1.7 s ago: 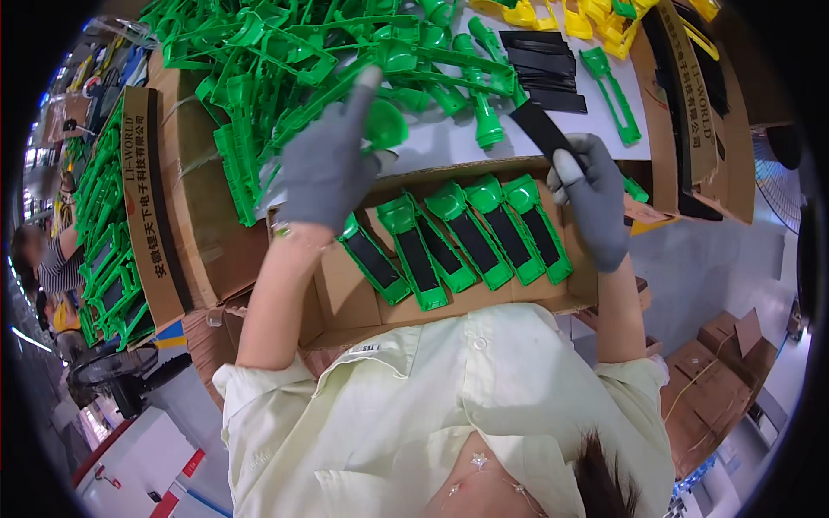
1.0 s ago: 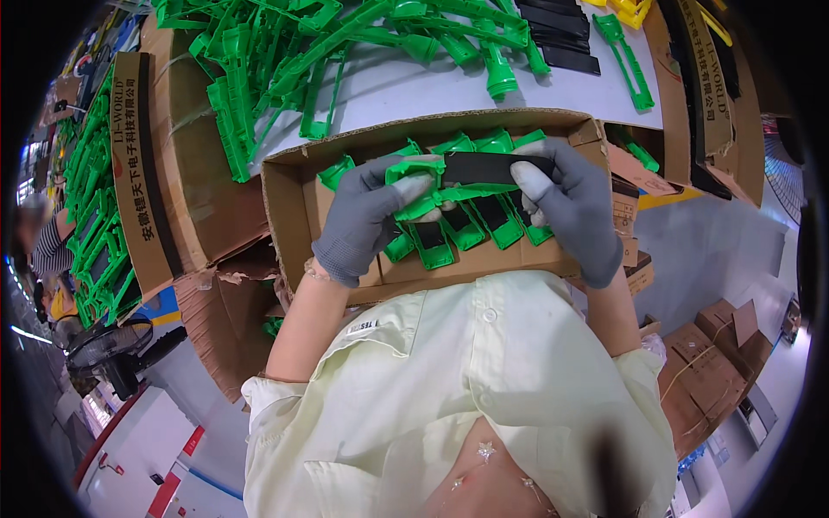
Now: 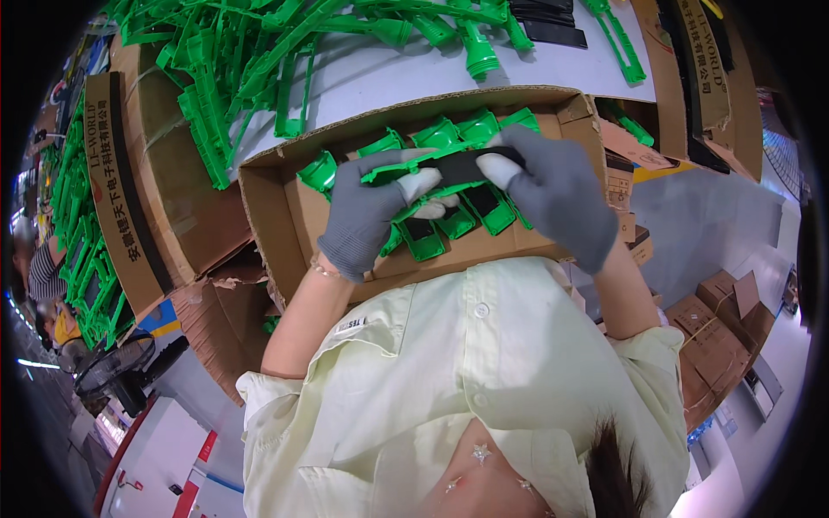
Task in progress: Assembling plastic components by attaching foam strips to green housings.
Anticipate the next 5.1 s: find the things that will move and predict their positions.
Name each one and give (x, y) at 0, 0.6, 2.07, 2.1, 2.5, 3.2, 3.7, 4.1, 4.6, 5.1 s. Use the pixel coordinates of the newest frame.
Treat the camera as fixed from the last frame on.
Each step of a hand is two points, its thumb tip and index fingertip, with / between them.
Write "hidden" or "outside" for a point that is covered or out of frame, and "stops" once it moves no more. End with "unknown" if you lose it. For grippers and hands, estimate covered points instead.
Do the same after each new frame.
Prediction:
green plastic housing: (443, 174) (476, 202) (523, 171) (523, 171) (523, 171) (523, 171) (523, 171) (523, 171) (523, 171) hidden
black foam strip: (469, 166) (511, 195) (530, 178) (530, 178) (530, 178) (530, 178) (530, 178) (530, 178) (530, 178) hidden
green plastic housing: hidden hidden hidden hidden outside (429, 126) (449, 138) (478, 161) (515, 187) (520, 175)
black foam strip: hidden hidden hidden hidden (557, 31) (472, 118) (487, 131) (494, 166) (517, 196) (521, 176)
left hand: (425, 173)/(431, 151) (458, 194)/(466, 174) (211, 57)/(193, 50) (205, 49)/(184, 43) outside (384, 135)/(395, 113) (419, 142)/(430, 122) (442, 166)/(443, 148) (497, 178)/(491, 163) (478, 146)/(471, 110)
right hand: (493, 162)/(501, 145) (524, 210)/(532, 195) outside outside (593, 17)/(592, 18) (516, 117)/(503, 102) (518, 128)/(513, 124) (530, 154)/(546, 120) (603, 123)/(602, 105) (555, 65)/(559, 42)

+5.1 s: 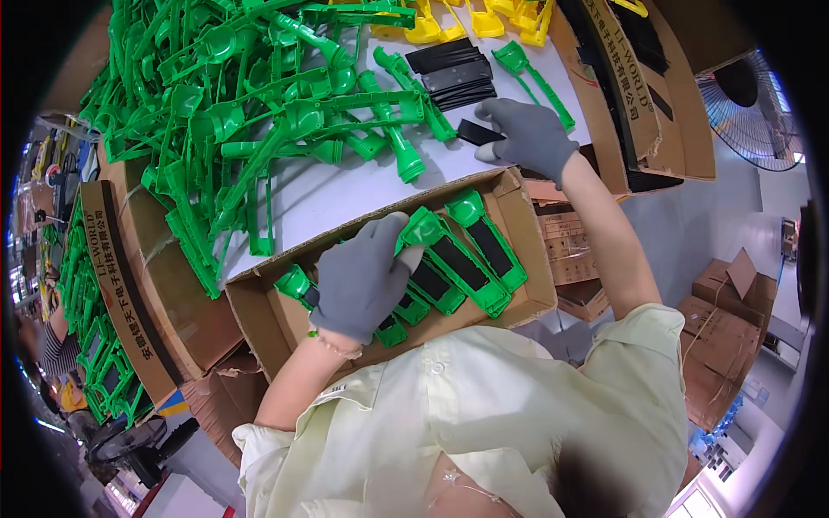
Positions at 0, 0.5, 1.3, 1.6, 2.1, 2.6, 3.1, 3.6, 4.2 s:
green plastic housing: hidden hidden (150, 215) (353, 234) (390, 249) (426, 286) (487, 274) (452, 263) (452, 263)
black foam strip: hidden (502, 111) (472, 170) (425, 223) (420, 236) (439, 288) (492, 279) (455, 265) (455, 265)
left hand: (415, 250)/(402, 220) (241, 223)/(220, 204) (137, 241)/(131, 215) (303, 261)/(311, 235) (365, 263)/(373, 238) (404, 290)/(408, 272) (473, 268)/(475, 255) (168, 248)/(151, 224) (191, 247)/(178, 197)
right hand: (485, 141)/(486, 115) (506, 123)/(514, 111) (503, 153)/(500, 151) (455, 212)/(446, 189) (439, 234)/(437, 215) (468, 285)/(475, 277) (515, 289)/(525, 291) (525, 252)/(541, 221) (472, 132)/(483, 108)

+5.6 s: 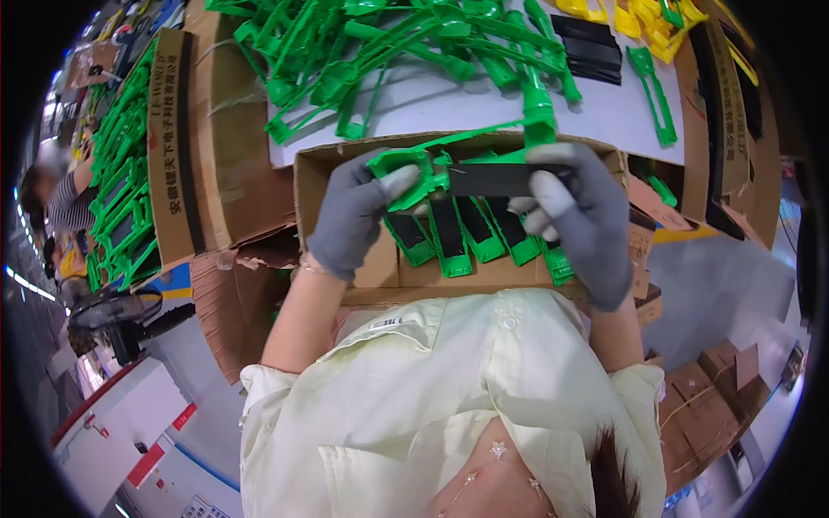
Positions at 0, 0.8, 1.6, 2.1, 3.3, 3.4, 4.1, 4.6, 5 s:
green plastic housing: (456, 162) (490, 180) (590, 220) (547, 213) stops
black foam strip: (505, 180) (524, 179) (594, 230) (551, 219) stops
green plastic housing: hidden hidden hidden hidden (385, 56) (407, 46) (505, 170) (504, 202) (478, 239)
black foam strip: hidden hidden hidden (576, 50) (592, 137) (618, 130) (540, 172) (516, 210) (485, 245)
left hand: (405, 172)/(414, 150) (473, 186)/(480, 167) (576, 204)/(583, 154) (526, 161)/(530, 121) (346, 84)/(340, 44) (375, 90)/(366, 60) (471, 172)/(483, 151) (482, 206)/(490, 186) (448, 229)/(451, 214)
right hand: (549, 173)/(538, 153) (546, 178)/(546, 162) (594, 270)/(606, 263) (588, 68)/(579, 39) (628, 134)/(619, 126) (650, 143)/(637, 130) (563, 170)/(561, 162) (577, 178)/(596, 164) (520, 266)/(526, 245)

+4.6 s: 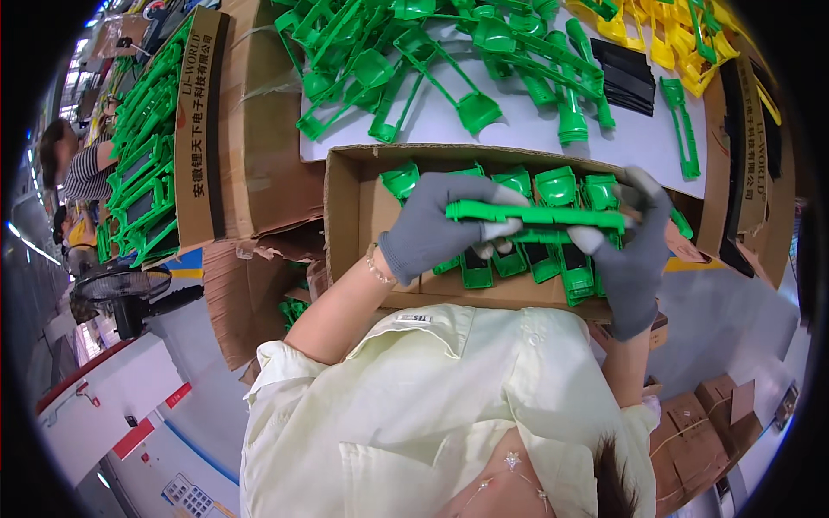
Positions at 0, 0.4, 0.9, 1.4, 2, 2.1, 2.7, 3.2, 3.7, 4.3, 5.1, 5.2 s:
green plastic housing: (534, 220) (501, 253) (475, 199) stops
black foam strip: (544, 229) (507, 259) (491, 229) stops
green plastic housing: (343, 97) (343, 97) (338, 111) (337, 74) (477, 157) (507, 190) (504, 212) (512, 195) (523, 218) (524, 218) (515, 251) (514, 251)
black foam strip: hidden hidden hidden (619, 79) (637, 110) (564, 178) (532, 210) (528, 200) (550, 217) (540, 224) (542, 251) (540, 251)
left hand: (509, 221)/(517, 202) (472, 240)/(475, 225) (355, 67)/(382, 47) (303, 69)/(320, 51) (421, 171)/(432, 148) (465, 187)/(477, 163) (492, 205)/(499, 187) (484, 206)/(490, 187) (492, 221)/(511, 194) (498, 226)/(507, 207) (497, 253)/(516, 234) (499, 251)/(516, 234)
right hand: (602, 201)/(621, 188) (537, 282)/(544, 261) (646, 149)/(651, 131) (641, 97)/(634, 72) (659, 132)/(660, 125) (603, 180)/(605, 171) (550, 207)/(565, 191) (577, 219)/(609, 185) (578, 212)/(585, 212) (578, 222)/(618, 200) (570, 249)/(582, 245) (570, 249)/(581, 245)

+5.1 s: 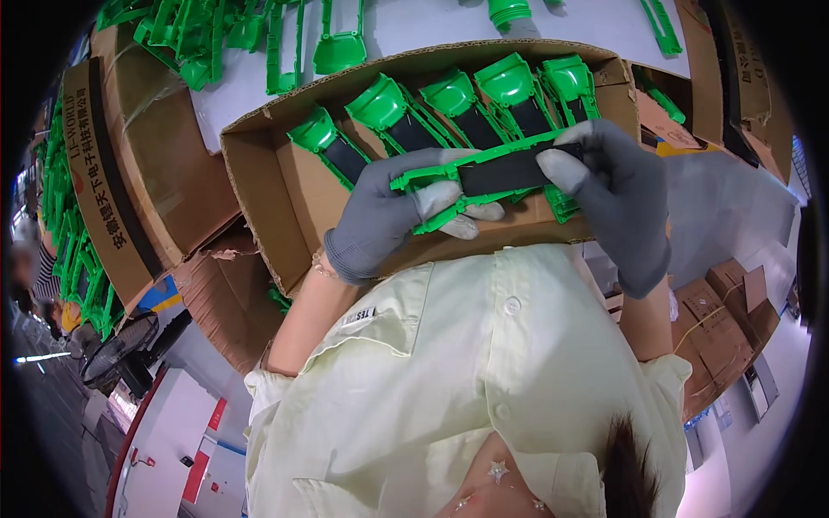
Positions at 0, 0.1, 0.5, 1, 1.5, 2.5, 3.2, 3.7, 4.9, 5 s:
green plastic housing: (477, 179) (475, 179) (474, 171) (481, 157) (480, 161) (462, 199) (289, 168) stops
black foam strip: (512, 171) (509, 172) (511, 165) (521, 159) (513, 163) (475, 203) (294, 180) stops
green plastic housing: hidden hidden hidden hidden hidden hidden outside outside (455, 94) (455, 99)
black foam strip: hidden hidden hidden hidden hidden hidden hidden outside (510, 98) (504, 104)
left hand: (453, 187)/(474, 156) (454, 184)/(474, 156) (446, 162)/(473, 151) (437, 160)/(453, 144) (445, 168)/(458, 148) (437, 201)/(444, 177) (268, 49)/(256, 36) outside (400, 114)/(416, 81) (403, 119)/(418, 87)
right hand: (550, 161)/(563, 153) (550, 161)/(562, 153) (559, 156)/(573, 150) (574, 155)/(584, 147) (558, 160)/(576, 153) (517, 204)/(526, 190) (615, 38)/(619, 23) outside (560, 88)/(560, 66) (553, 90)/(557, 71)

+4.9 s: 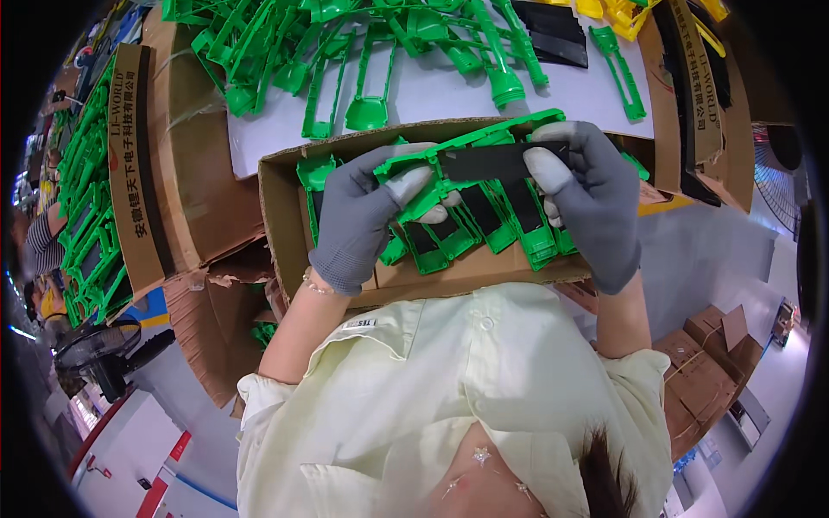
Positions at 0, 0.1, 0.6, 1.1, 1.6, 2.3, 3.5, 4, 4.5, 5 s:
green plastic housing: (460, 158) (460, 162) (459, 185) (427, 240) (319, 197) stops
black foam strip: (499, 162) (494, 166) (480, 187) (437, 242) (323, 212) (323, 212) (323, 212) (323, 212) (323, 212) hidden
green plastic housing: hidden hidden hidden hidden (385, 13) (361, 10) (448, 179) (457, 175) (462, 185) (365, 229)
black foam strip: hidden hidden hidden hidden hidden (544, 46) (491, 172) (499, 169) (481, 190) (380, 233)
left hand: (417, 170)/(429, 145) (419, 174)/(430, 151) (436, 200)/(443, 175) (395, 237)/(400, 222) (293, 131)/(280, 109) (292, 46)/(284, 41) (419, 183)/(428, 160) (422, 177)/(432, 156) (439, 199)/(444, 179) (329, 235)/(337, 219)
right hand: (534, 156)/(536, 139) (529, 157)/(533, 143) (527, 165)/(542, 137) (482, 239)/(487, 219) (536, 181)/(539, 146) (547, 57)/(543, 33) (519, 163)/(513, 145) (526, 163)/(521, 148) (526, 168)/(546, 134) (478, 240)/(485, 196)

